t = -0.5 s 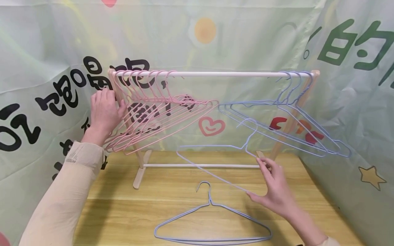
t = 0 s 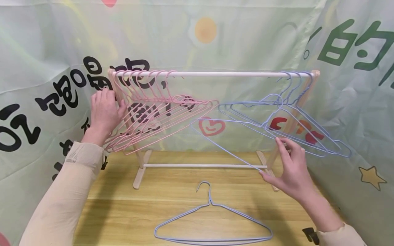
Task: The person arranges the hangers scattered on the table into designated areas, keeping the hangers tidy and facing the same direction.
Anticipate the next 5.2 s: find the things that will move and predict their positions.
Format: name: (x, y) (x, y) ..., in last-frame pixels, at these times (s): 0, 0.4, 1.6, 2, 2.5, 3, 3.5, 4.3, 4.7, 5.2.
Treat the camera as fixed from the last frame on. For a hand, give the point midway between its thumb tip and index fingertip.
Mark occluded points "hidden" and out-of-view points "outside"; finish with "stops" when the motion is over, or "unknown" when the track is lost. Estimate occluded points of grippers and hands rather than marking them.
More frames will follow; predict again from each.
blue wire hanger: (257, 143) (263, 128) (272, 120) stops
right hand: (273, 156) (278, 142) (284, 130) (284, 132) (283, 132) (280, 131) (274, 137) (238, 178) (230, 201) (227, 219)

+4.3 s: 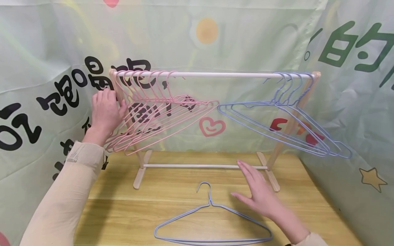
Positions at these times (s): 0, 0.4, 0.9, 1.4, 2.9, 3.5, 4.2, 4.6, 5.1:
blue wire hanger: (212, 222) (212, 222) (212, 222) (212, 222) (212, 221) (212, 217) (221, 197) (232, 186) (246, 171)
right hand: (238, 178) (230, 201) (227, 220) (229, 227) (228, 228) (230, 224) (237, 205) (245, 195) (262, 180)

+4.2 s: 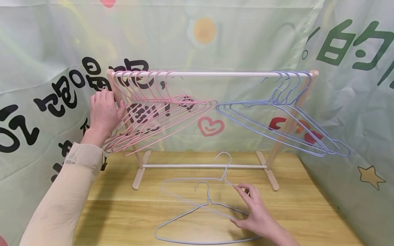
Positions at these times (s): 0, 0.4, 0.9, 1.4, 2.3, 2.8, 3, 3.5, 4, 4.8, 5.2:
blue wire hanger: (220, 197) (231, 186) (245, 170) (258, 150) (273, 118) (271, 112) (269, 113) (267, 119) (265, 121) stops
right hand: (236, 205) (245, 195) (261, 179) (275, 159) (284, 127) (283, 121) (282, 122) (280, 128) (277, 130) (275, 131) (268, 138)

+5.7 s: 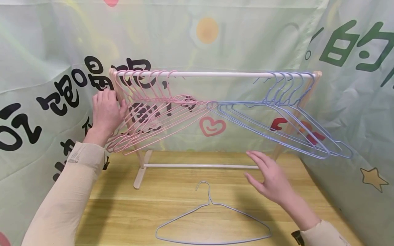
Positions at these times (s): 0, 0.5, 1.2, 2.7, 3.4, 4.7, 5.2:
blue wire hanger: (212, 222) (212, 222) (212, 222) (215, 205) (226, 178) (256, 121) (256, 113)
right hand: (250, 164) (237, 192) (234, 220) (235, 210) (244, 186) (272, 131) (273, 123)

